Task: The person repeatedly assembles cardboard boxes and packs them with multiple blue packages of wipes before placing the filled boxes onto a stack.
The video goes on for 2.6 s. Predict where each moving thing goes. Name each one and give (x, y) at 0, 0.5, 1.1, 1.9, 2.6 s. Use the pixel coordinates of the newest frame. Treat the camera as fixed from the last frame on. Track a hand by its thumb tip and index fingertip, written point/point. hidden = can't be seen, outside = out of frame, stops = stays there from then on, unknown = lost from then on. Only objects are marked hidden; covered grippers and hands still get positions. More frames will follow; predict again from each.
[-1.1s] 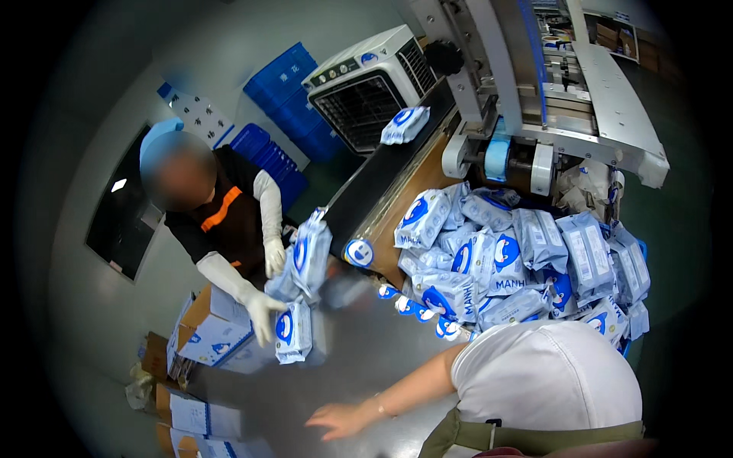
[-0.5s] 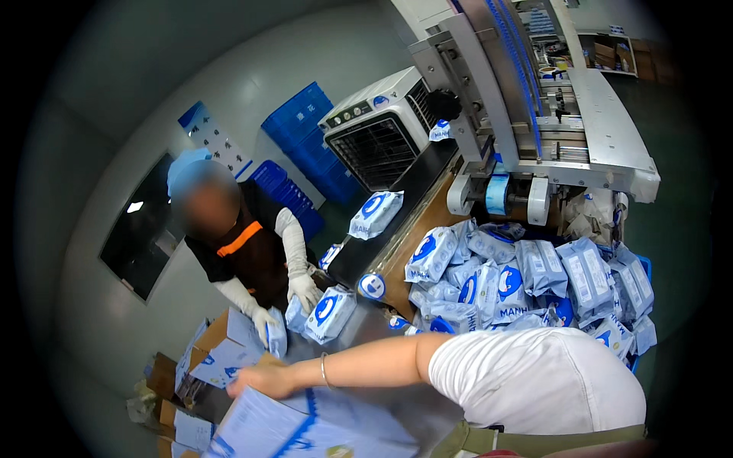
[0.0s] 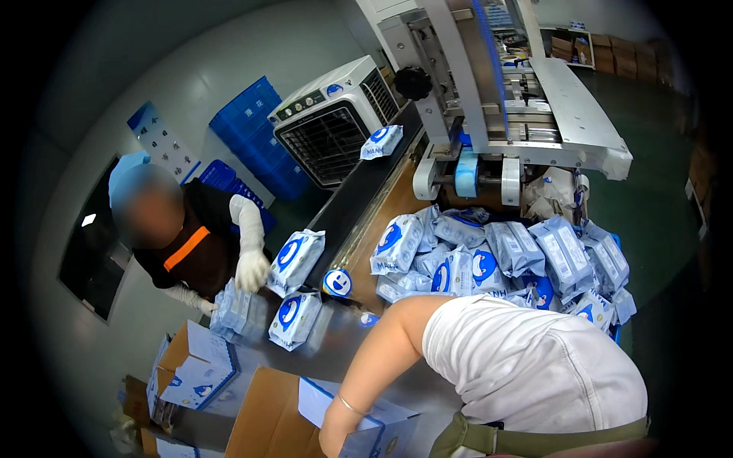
blue and white printed cardboard box: (312, 424) (344, 420) (252, 435) outside outside
blue package of wipes: (381, 142) (381, 142) (381, 142) (381, 142) (326, 341)
right hand: outside/(318, 457) outside/(292, 454) (363, 448)/(355, 445) (359, 452)/outside (326, 373)/(297, 354)

